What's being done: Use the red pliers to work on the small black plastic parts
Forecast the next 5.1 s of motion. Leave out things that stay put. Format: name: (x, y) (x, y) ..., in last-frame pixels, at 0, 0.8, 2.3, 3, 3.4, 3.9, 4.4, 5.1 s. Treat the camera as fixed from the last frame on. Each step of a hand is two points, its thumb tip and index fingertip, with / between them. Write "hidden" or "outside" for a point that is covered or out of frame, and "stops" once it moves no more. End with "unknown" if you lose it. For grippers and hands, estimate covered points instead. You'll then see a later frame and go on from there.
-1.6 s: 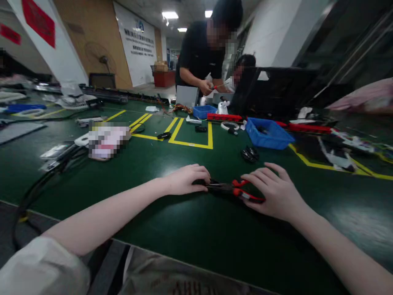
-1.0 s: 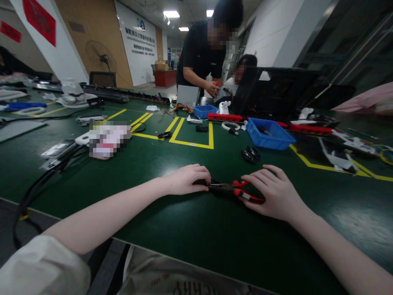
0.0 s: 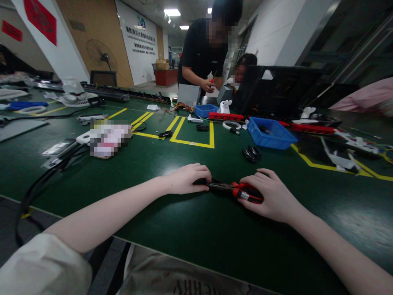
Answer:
red-handled needle-nose pliers: (235, 189) (241, 184) (237, 185) (237, 185) (235, 186) (236, 185) stops
right hand: (240, 197)/(239, 185) (248, 188)/(245, 168) (248, 186)/(240, 169) (246, 187)/(244, 173) (243, 188)/(241, 175) (244, 188)/(241, 175) stops

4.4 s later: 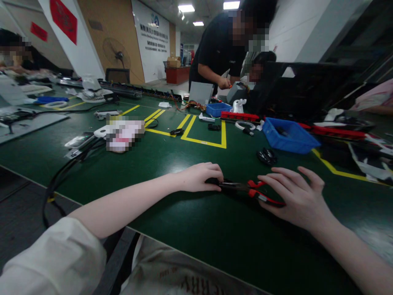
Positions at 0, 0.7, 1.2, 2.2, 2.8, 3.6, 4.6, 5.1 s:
right hand: (262, 192)/(256, 175) (262, 194)/(256, 176) (261, 194)/(255, 176) (261, 194)/(261, 182) (260, 194)/(259, 180) (262, 195)/(259, 184) (256, 200)/(254, 189) (260, 196)/(259, 183)

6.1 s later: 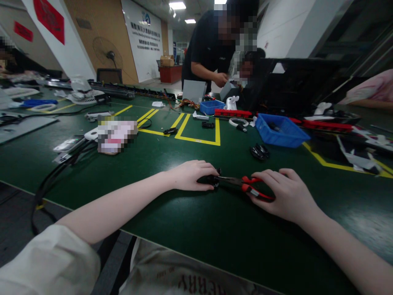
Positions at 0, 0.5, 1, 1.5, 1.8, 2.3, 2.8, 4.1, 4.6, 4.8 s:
left hand: (212, 189)/(219, 178) (212, 188)/(221, 176) (212, 188)/(221, 175) (212, 188)/(217, 179) (211, 188)/(217, 180) (207, 184)/(216, 182) (211, 184)/(216, 181) (210, 180)/(210, 181) stops

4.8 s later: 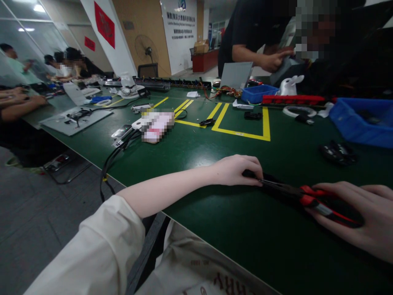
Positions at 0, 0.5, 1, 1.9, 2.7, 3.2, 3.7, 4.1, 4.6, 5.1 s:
red-handled needle-nose pliers: (303, 196) (302, 195) (302, 197) hidden hidden (297, 176) (295, 172) (295, 175) (296, 177) (293, 179)
small black plastic part: (258, 176) (259, 177) (259, 179) (263, 180) (264, 182) (259, 179) (259, 177) (262, 177) (255, 177) (255, 177)
left hand: (261, 185)/(260, 185) (260, 184)/(258, 183) (256, 184)/(260, 184) (259, 184)/(260, 186) (262, 184)/(263, 184) (263, 182)/(263, 183) (266, 181)/(265, 182) (263, 181)/(265, 181) (263, 190)/(267, 176) (262, 189)/(269, 177)

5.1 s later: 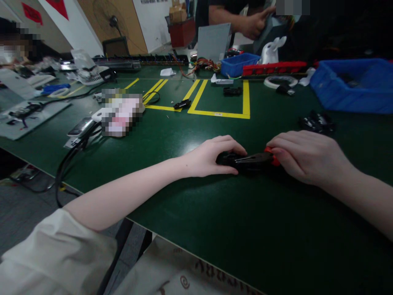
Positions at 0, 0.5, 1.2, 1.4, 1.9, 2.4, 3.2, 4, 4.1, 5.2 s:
left hand: (239, 174)/(245, 159) (237, 172)/(237, 167) stops

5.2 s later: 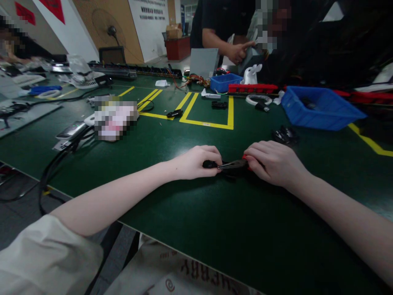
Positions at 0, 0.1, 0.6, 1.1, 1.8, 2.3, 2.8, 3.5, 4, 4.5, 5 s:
left hand: (220, 172)/(220, 173) (219, 172)/(219, 173) (218, 171)/(218, 172) (216, 170)/(217, 171) (218, 170)/(220, 171) (219, 170)/(220, 171) (217, 179)/(221, 171) (217, 177)/(223, 171) stops

